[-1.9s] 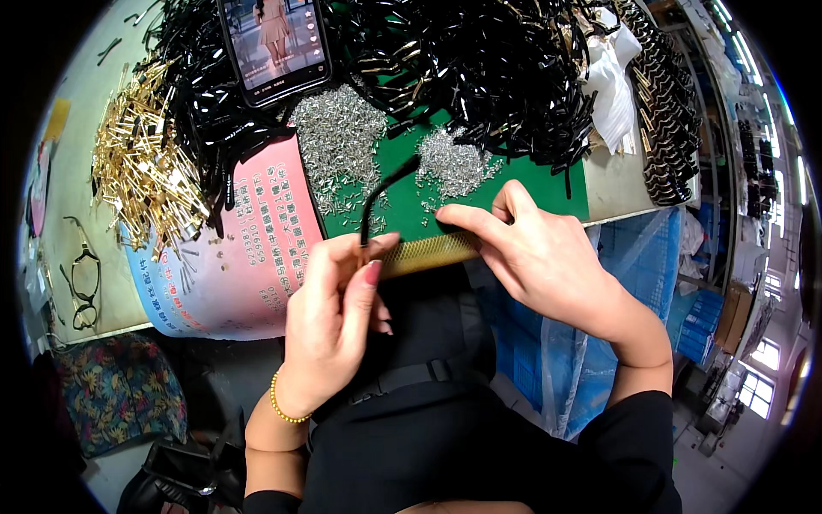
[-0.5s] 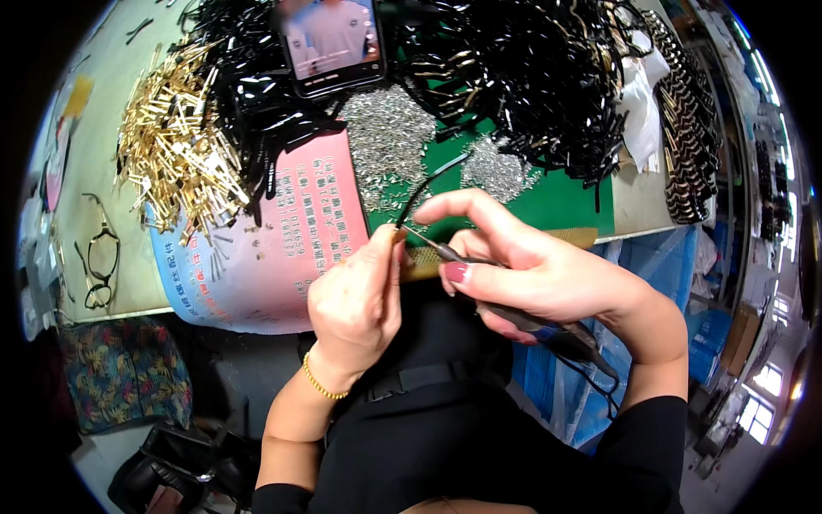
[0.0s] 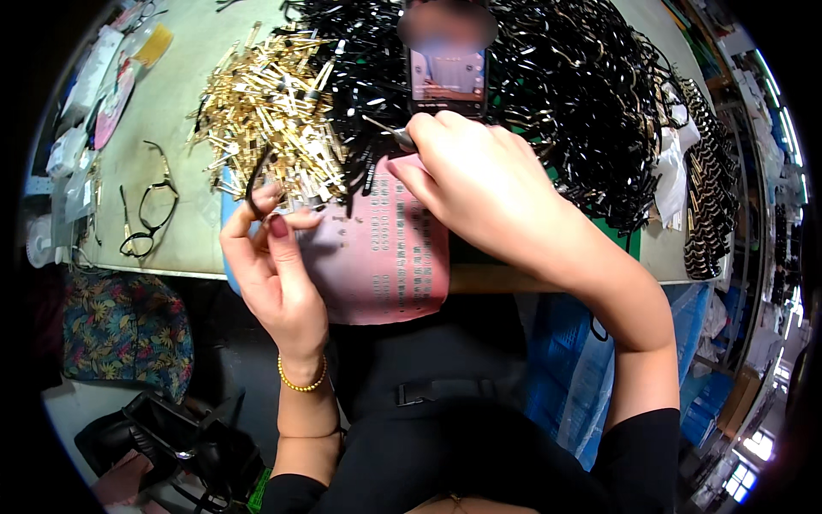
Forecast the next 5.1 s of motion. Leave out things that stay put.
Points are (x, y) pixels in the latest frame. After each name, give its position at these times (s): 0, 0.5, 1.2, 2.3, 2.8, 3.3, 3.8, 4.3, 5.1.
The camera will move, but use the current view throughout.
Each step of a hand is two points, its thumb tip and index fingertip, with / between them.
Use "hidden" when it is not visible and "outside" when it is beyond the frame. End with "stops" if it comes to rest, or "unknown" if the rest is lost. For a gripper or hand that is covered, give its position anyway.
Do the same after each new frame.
black electric screwdriver: (403, 137) (342, 100) (597, 287) hidden hidden hidden (573, 341) (565, 333) hidden
black and gold temple arm: (256, 175) (271, 197) (476, 361) (467, 325) (477, 303) (457, 310) (463, 295) (473, 298) hidden
black and gold temple arm: hidden hidden (574, 272) (468, 219) (485, 221) (463, 219) (479, 207) (488, 203) (327, 160)
left hand: (273, 223)/(260, 194) (269, 203)/(259, 196) (499, 310)/(513, 289) (475, 277)/(473, 266) (490, 266)/(485, 268) (466, 276)/(464, 259) (463, 264)/(468, 247) (466, 268)/(470, 241) (333, 177)/(343, 160)
right hand: (411, 167)/(426, 141) (396, 124)/(389, 108) (561, 271)/(572, 262) (561, 286)/(549, 256) (558, 289)/(538, 257) (558, 289)/(535, 255) (526, 294)/(497, 258) (524, 280)/(494, 235) (638, 112)/(649, 120)

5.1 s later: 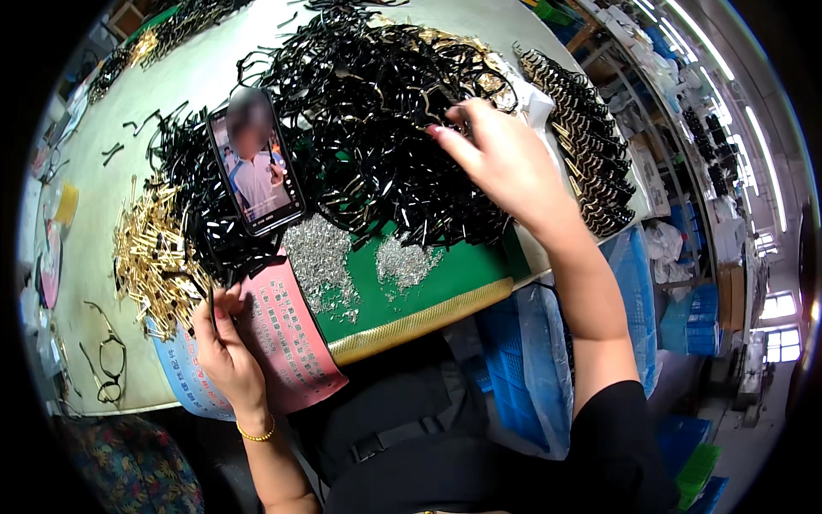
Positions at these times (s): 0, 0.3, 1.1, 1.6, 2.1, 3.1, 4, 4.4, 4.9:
black electric screwdriver: hidden hidden hidden hidden hidden (373, 324) (362, 323) (436, 290) hidden
black and gold temple arm: hidden hidden (134, 397) (303, 332) (204, 334) (300, 322) (306, 308) (293, 303) (172, 321)
black and gold temple arm: (208, 296) (181, 293) (96, 356) (298, 278) (173, 317) (273, 316) (272, 290) (272, 280) (207, 239)
black eyeglass frame front: hidden (485, 96) (285, 356) (306, 349) (303, 350) (328, 388) (327, 389) (326, 391) (289, 324)
left hand: (216, 309)/(221, 290) (205, 316)/(212, 295) (149, 365)/(152, 338) (293, 329)/(297, 311) (225, 315)/(227, 294) (291, 331)/(295, 316) (295, 323)/(297, 322) (294, 319)/(294, 316) (176, 339)/(191, 296)
right hand: (444, 129)/(464, 127) (473, 93)/(481, 91) (332, 323)/(320, 307) (414, 325)/(376, 300) (407, 316)/(361, 293) (384, 342)/(331, 329) (367, 334)/(319, 321) (346, 334)/(320, 303) (423, 318)/(383, 295)

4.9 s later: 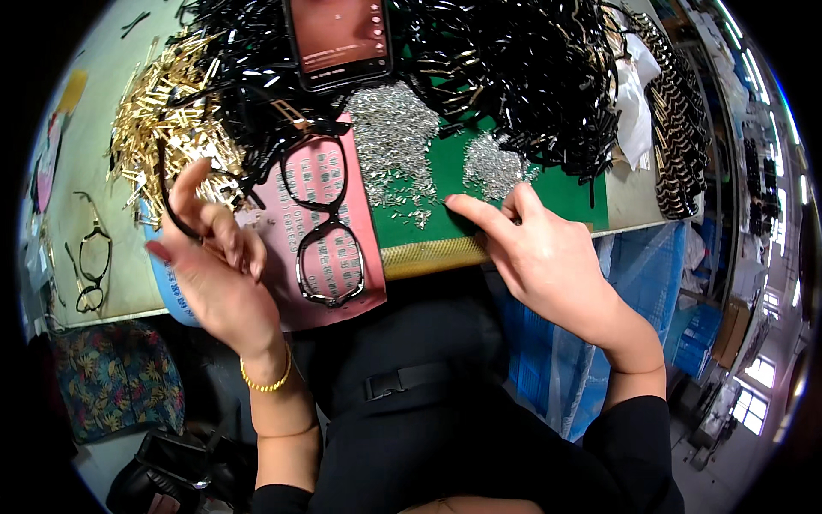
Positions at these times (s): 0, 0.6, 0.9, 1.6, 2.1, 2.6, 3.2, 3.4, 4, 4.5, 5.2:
black electric screwdriver: hidden hidden hidden hidden (534, 244) (549, 251) (579, 122) (583, 86) (594, 214) (587, 241) (558, 263)
black and gold temple arm: (166, 199) (267, 332) (316, 377) (307, 367) (299, 364) (289, 347) hidden hidden hidden hidden hidden
black and gold temple arm: (238, 93) (238, 93) (207, 85) (214, 87) (210, 90) (237, 90) hidden hidden hidden hidden hidden
black eyeglass frame front: (327, 216) (327, 216) (324, 191) (326, 188) (326, 186) (335, 190) (102, 236) (84, 263) (85, 253) (74, 263) (86, 262)
left hand: (166, 226)/(199, 165) (299, 315)/(288, 316) (354, 300)/(339, 305) (335, 296)/(336, 284) (331, 291)/(324, 285) (332, 281)/(328, 271) (144, 214)/(146, 220) (107, 216)/(97, 224) (85, 230)/(81, 243) (91, 201)/(78, 197) (121, 165)/(124, 167)
right hand: (498, 242)/(462, 202) (499, 243)/(452, 203) (485, 255)/(427, 213) (438, 287)/(374, 252) (426, 289)/(376, 257) (435, 270)/(410, 241) (526, 75)/(517, 57) (570, 81)/(565, 63) (565, 210)/(569, 207) (549, 238)/(551, 228) (516, 268)/(508, 245)

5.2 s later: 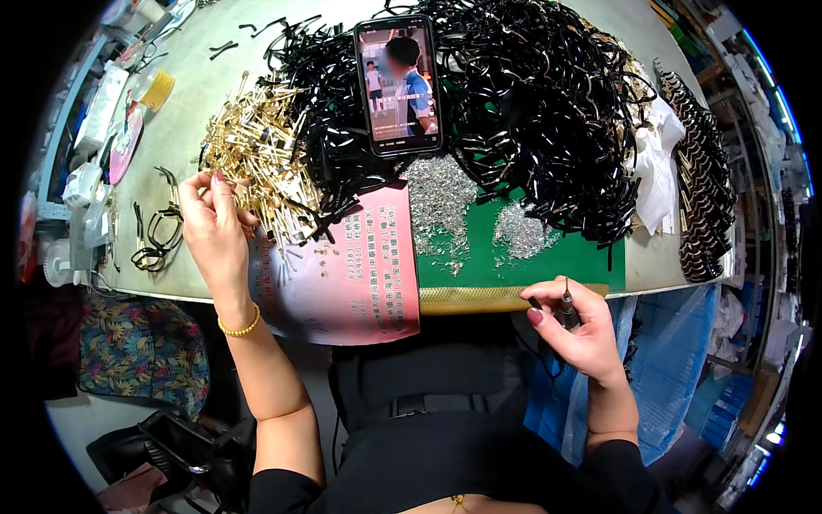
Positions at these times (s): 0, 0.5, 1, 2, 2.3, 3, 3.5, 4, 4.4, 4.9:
black electric screwdriver: (566, 315) (524, 333) (509, 364) (539, 361) (548, 360) (495, 317) (337, 206) (541, 297) (558, 309) (538, 324)
black and gold temple arm: hidden (473, 328) (477, 362) (449, 226) (455, 231) (330, 239) (257, 247) (237, 239) (441, 393) (449, 395)
black and gold temple arm: hidden hidden hidden hidden hidden hidden hidden hidden (544, 304) (515, 319)
left hand: (216, 175)/(217, 177) (447, 342)/(453, 329) (451, 367)/(457, 355) (432, 286)/(439, 279) (439, 283)/(445, 271) (407, 284)/(407, 258) (261, 232)/(257, 239) (238, 228)/(237, 220) (475, 336)/(476, 323) (468, 334)/(474, 317)
right hand: (531, 316)/(525, 296) (486, 339)/(467, 318) (491, 380)/(496, 356) (535, 293)/(507, 261) (492, 308)/(469, 276) (469, 327)/(467, 281) (360, 227)/(368, 214) (498, 309)/(497, 293) (516, 309)/(520, 301) (490, 329)/(492, 309)

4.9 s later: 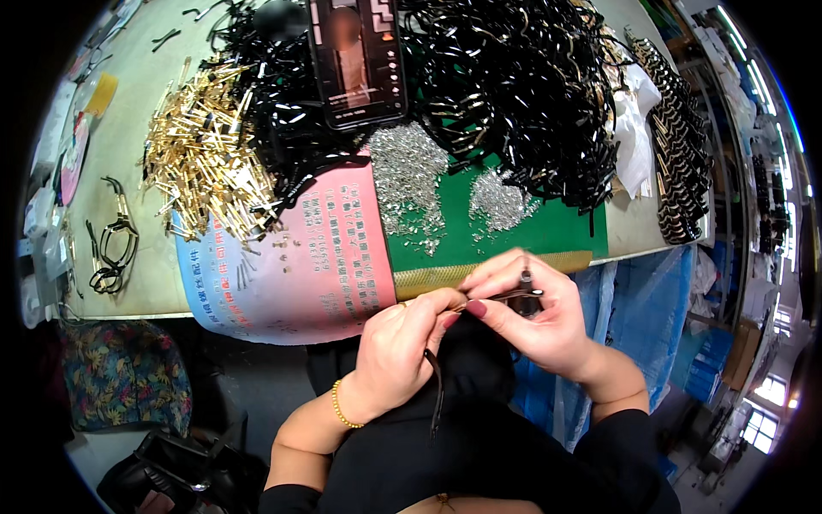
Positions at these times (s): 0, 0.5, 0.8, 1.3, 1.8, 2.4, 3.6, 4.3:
black electric screwdriver: (525, 301) hidden hidden hidden (556, 343) hidden hidden hidden
black and gold temple arm: (438, 385) (362, 336) (407, 306) (399, 316) (411, 313) (235, 283) (240, 375) hidden
black and gold temple arm: (498, 297) (411, 230) (459, 219) (446, 223) (448, 220) (226, 200) (185, 307) hidden
black eyeglass frame front: hidden hidden hidden hidden hidden hidden (318, 235) (366, 258)
left hand: (448, 317)/(454, 299) (412, 277)/(419, 265) (450, 273)/(455, 256) (433, 275)/(438, 260) (434, 277)/(435, 249) (268, 244)/(276, 218) (243, 288)/(233, 256) (334, 235)/(344, 211)
right hand: (473, 311)/(474, 288) (522, 281)/(495, 248) (527, 284)/(499, 253) (520, 282)/(492, 247) (488, 289)/(460, 252) (593, 100)/(592, 89) (475, 226)/(486, 204) (488, 267)/(455, 233)

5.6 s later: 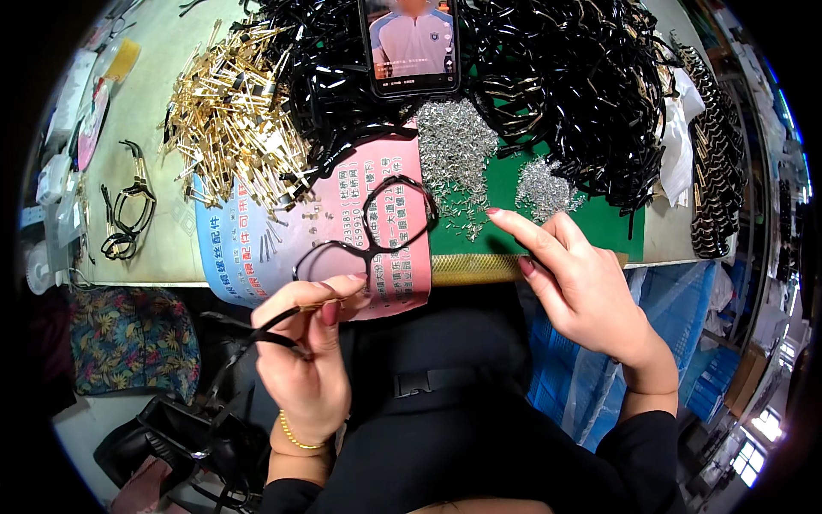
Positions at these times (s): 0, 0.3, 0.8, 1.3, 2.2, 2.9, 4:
black electric screwdriver: hidden hidden hidden hidden (476, 227) (585, 241) hidden
black and gold temple arm: (234, 360) (328, 128) (335, 192) (367, 223) (363, 172) (366, 175) hidden
black and gold temple arm: (254, 332) (323, 95) (306, 176) (385, 175) (370, 145) (370, 146) (336, 82)
black eyeglass frame front: (369, 251) (369, 242) (403, 295) (403, 296) (397, 295) (395, 294) (390, 209)
left hand: (311, 296)/(310, 281) (359, 150)/(363, 140) (367, 198)/(371, 185) (380, 201)/(389, 196) (384, 194)/(390, 189) (385, 197)/(387, 176) (375, 326)/(360, 319)
right hand: (529, 266)/(496, 213) (513, 282)/(468, 240) (485, 273)/(430, 231) (486, 271)/(431, 229) (476, 247)/(414, 210) (449, 236)/(441, 187) (516, 259)/(475, 213)

